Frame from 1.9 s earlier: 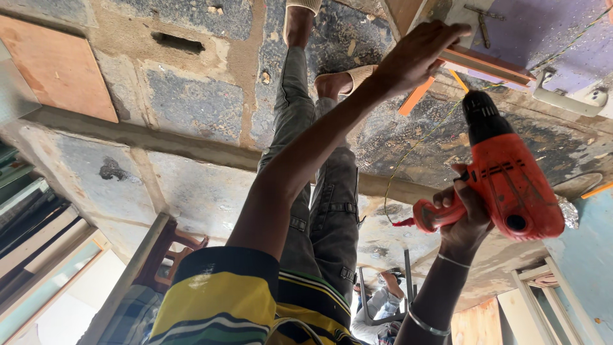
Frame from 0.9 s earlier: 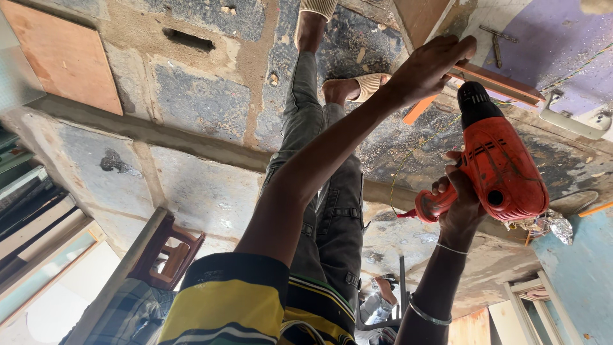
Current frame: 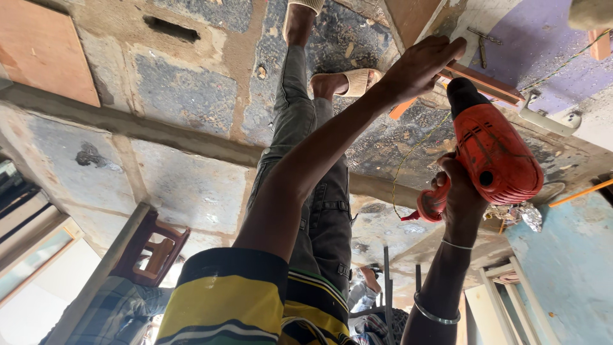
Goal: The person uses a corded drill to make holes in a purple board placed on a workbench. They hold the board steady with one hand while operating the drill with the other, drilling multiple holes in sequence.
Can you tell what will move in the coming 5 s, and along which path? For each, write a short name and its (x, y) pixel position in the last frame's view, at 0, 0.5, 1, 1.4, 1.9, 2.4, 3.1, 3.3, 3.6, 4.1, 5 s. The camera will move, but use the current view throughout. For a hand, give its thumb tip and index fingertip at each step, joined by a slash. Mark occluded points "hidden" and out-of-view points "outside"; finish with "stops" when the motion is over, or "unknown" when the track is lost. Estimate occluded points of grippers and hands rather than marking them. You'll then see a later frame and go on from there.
red corded drill: (487, 149) (492, 145) (491, 144) (489, 142) (489, 141) (488, 140) (495, 138) (489, 139) (496, 139) (495, 140) (489, 140)
right hand: (443, 163)/(451, 158) (448, 161)/(457, 155) (451, 161)/(454, 160) (449, 161)/(454, 159) (449, 159)/(451, 159) (449, 158)/(454, 153) (453, 157)/(460, 149) (449, 158)/(454, 154) (454, 158)/(462, 149) (453, 158)/(461, 148) (449, 158)/(453, 156)

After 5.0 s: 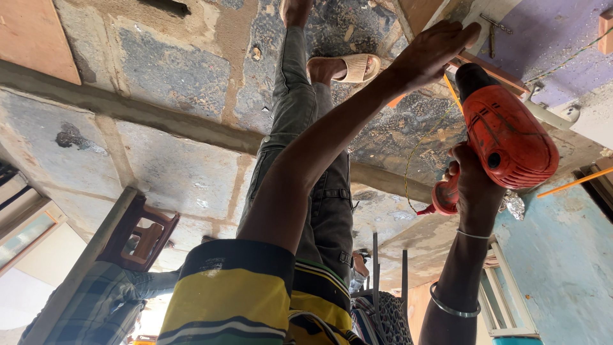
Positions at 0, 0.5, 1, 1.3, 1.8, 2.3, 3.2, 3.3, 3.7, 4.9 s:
red corded drill: (500, 133) (489, 125) (507, 144) (541, 208) (496, 202) (510, 212) (506, 156) (507, 154) (507, 151) (506, 134)
long orange-brown frame strip: (488, 73) (494, 79) (496, 74) (496, 75) (504, 58) (511, 57) (504, 62) (505, 61) (506, 61) (495, 62)
left hand: (447, 49)/(474, 32) (455, 57)/(476, 31) (451, 53)/(475, 34) (446, 52)/(478, 29) (453, 65)/(481, 41) (453, 69)/(467, 46) (453, 62)/(468, 43) (454, 61)/(468, 43) (452, 59)/(467, 39) (448, 54)/(462, 35)
right hand: (457, 151)/(461, 148) (451, 143)/(458, 140) (462, 159)/(477, 146) (488, 215)/(502, 191) (457, 211)/(461, 194) (467, 217)/(482, 198) (458, 165)/(473, 148) (457, 164)/(473, 146) (456, 160)/(468, 148) (462, 153)/(469, 147)

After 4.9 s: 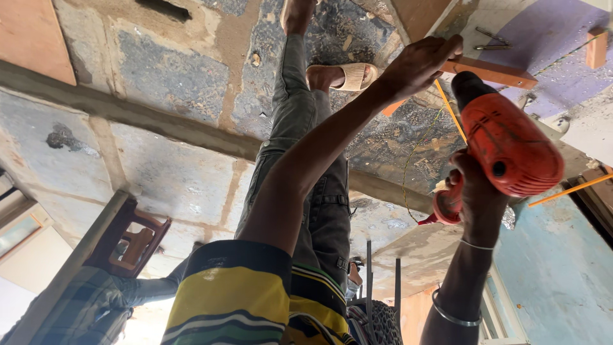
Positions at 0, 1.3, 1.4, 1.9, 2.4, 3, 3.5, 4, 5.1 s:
red corded drill: (500, 140) (495, 139) (493, 139) (492, 138) (493, 138) (499, 138) (503, 138) (556, 210) (478, 254)
long orange-brown frame strip: (489, 72) (494, 74) (492, 72) (494, 72) (492, 72) (493, 74) (494, 86) (492, 85) (512, 85)
left hand: (444, 64)/(458, 46) (440, 61)/(460, 44) (440, 58)/(458, 49) (442, 58)/(461, 41) (441, 55)/(460, 47) (438, 59)/(459, 45) (448, 67)/(463, 46) (439, 62)/(465, 48) (464, 67)/(478, 36)
right hand: (458, 157)/(464, 152) (452, 157)/(460, 153) (452, 157)/(461, 154) (451, 158)/(456, 157) (452, 157)/(459, 154) (454, 156)/(461, 151) (459, 158)/(471, 143) (504, 221)/(522, 199) (462, 263)/(464, 235)

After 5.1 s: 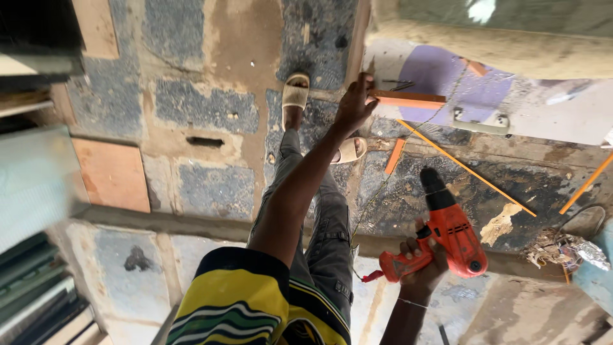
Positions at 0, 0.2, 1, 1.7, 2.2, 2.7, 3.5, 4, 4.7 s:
red corded drill: (447, 233) (451, 238) (490, 308) outside outside outside outside outside (498, 333)
long orange-brown frame strip: (407, 100) (409, 92) (397, 148) stops
thin metal drill bit: hidden hidden (474, 193) (510, 265) outside outside outside (520, 206) (449, 136)
left hand: (378, 102)/(372, 82) (381, 90)/(367, 63) (445, 256)/(543, 248) outside outside unknown
right hand: (433, 243)/(432, 221) (433, 249)/(433, 226) (457, 319)/(452, 279) outside/(437, 323) (423, 307)/(424, 298) (416, 299)/(406, 281) (439, 285)/(432, 270) (464, 317)/(461, 303) (462, 300)/(462, 298)

